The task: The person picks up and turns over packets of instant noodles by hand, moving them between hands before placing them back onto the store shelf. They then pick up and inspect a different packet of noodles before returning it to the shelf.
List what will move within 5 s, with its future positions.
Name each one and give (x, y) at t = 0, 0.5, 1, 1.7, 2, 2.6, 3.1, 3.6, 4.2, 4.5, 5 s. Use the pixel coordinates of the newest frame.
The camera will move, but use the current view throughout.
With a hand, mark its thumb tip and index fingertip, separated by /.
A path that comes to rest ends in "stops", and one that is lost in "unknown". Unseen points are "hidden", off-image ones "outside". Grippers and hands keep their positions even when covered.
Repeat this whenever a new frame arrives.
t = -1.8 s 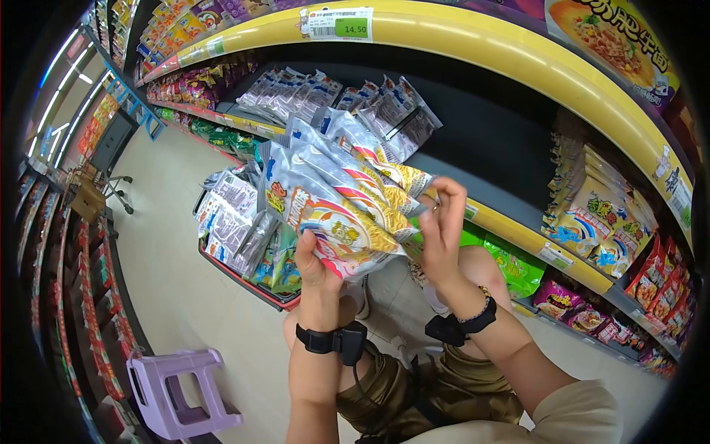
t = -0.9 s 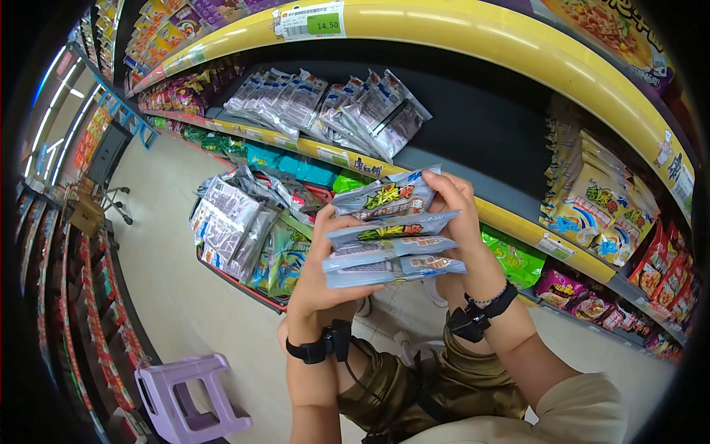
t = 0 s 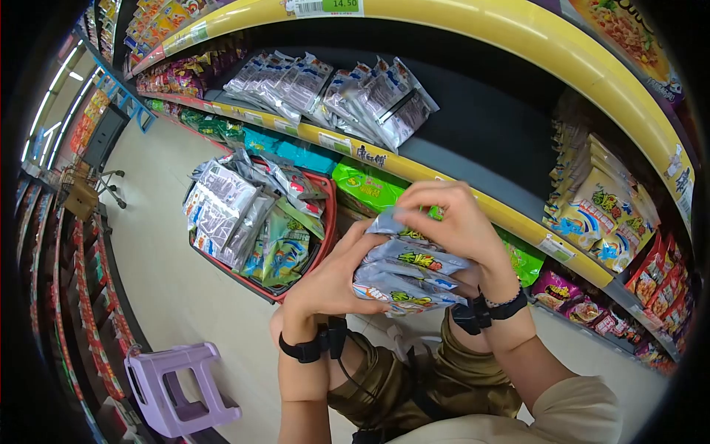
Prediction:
bunch of silver instant noodle packets: (408, 266) (343, 216) (338, 207) (497, 149) (506, 134) (519, 124) (536, 101) (530, 96) (523, 89) stops
left hand: (386, 309)/(393, 238) (322, 285)/(322, 224) (322, 232)/(324, 200) (489, 188)/(452, 120) (501, 168)/(478, 111) (503, 147)/(482, 94) (517, 111)/(500, 82) (535, 81)/(515, 55) (499, 105)/(477, 67) (364, 121)/(327, 96) (374, 108)/(335, 93)
right hand: (402, 226)/(400, 215) (445, 161)/(398, 164) (394, 246)/(389, 174) (502, 188)/(519, 157) (509, 173)/(526, 149) (517, 154)/(541, 140) (520, 158)/(554, 136) (523, 163)/(541, 141) (504, 153)/(513, 137) (398, 125)/(421, 100) (373, 132)/(399, 105)

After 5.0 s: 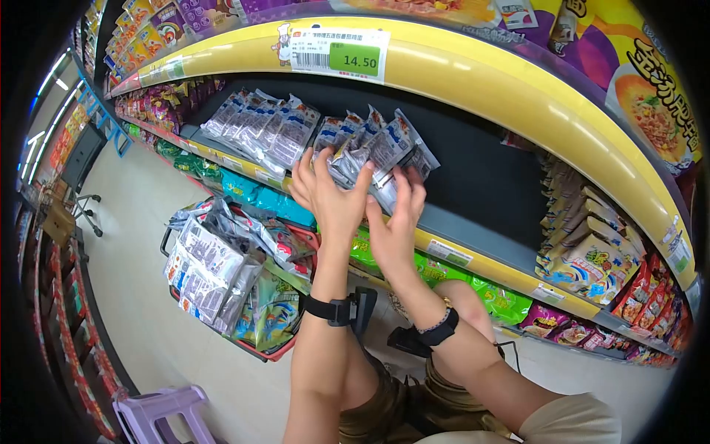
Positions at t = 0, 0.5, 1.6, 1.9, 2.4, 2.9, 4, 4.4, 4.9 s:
bunch of silver instant noodle packets: (386, 153) (389, 146) (413, 158) (414, 163) (439, 171) (465, 163) (532, 145) (532, 149) (521, 152)
left hand: (370, 169)/(327, 149) (387, 173)/(349, 141) (369, 160)/(403, 148) (427, 196)/(402, 157) (442, 197)/(404, 150) (445, 190)/(429, 153) (521, 136)/(503, 116) (520, 147)/(500, 124) (398, 187)/(369, 166)
right hand: (370, 199)/(399, 168) (406, 174)/(412, 170) (449, 185)/(460, 160) (454, 187)/(500, 146) (446, 205)/(472, 163) (478, 185)/(492, 165) (532, 157)/(531, 149) (537, 179)/(539, 169) (443, 203)/(443, 184)

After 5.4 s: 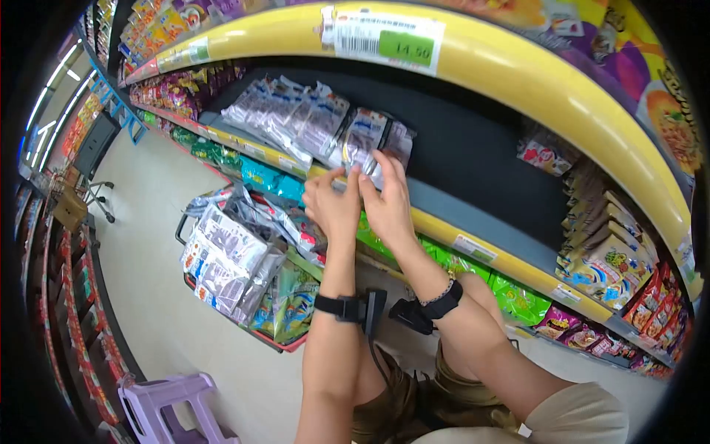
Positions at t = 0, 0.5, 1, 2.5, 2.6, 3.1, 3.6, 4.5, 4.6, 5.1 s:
bunch of silver instant noodle packets: (366, 139) (381, 142) (369, 152) (340, 122) (341, 119) (364, 119) (423, 127) (542, 189) (541, 190) (550, 191)
left hand: (355, 174)/(338, 176) (367, 171)/(368, 169) (363, 175)/(361, 186) (321, 144)/(286, 141) (329, 143)/(286, 141) (376, 146)/(338, 128) (385, 140)/(361, 127) (555, 166)/(544, 156) (550, 163)/(538, 154) (561, 174)/(551, 160)
right hand: (366, 176)/(380, 151) (379, 187)/(405, 140) (395, 198)/(385, 153) (344, 167)/(360, 129) (346, 163)/(361, 130) (357, 169)/(393, 125) (416, 134)/(431, 124) (549, 198)/(568, 195) (549, 201)/(572, 198) (548, 204)/(559, 188)

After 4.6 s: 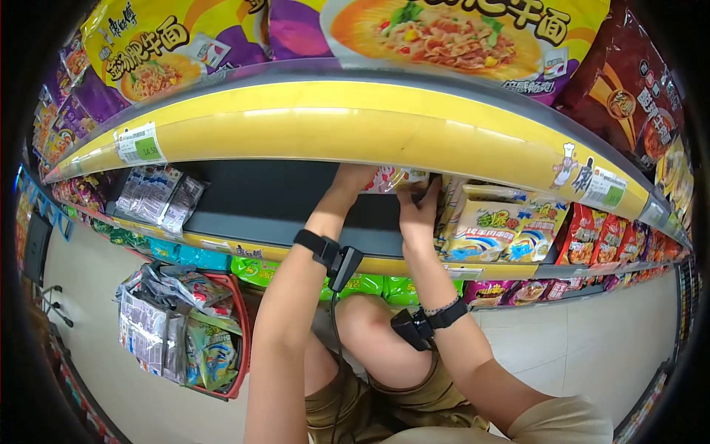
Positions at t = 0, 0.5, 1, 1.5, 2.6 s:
bunch of silver instant noodle packets: (394, 180) (398, 178) (398, 166) stops
left hand: (388, 150)/(380, 146) (397, 158)/(389, 147) (215, 227)/(200, 218) (145, 249)/(162, 236) (146, 233)/(159, 224)
right hand: (401, 187)/(434, 173) (392, 194)/(407, 171) (249, 226)/(265, 193) (177, 245)/(166, 202) (177, 219)/(183, 189)

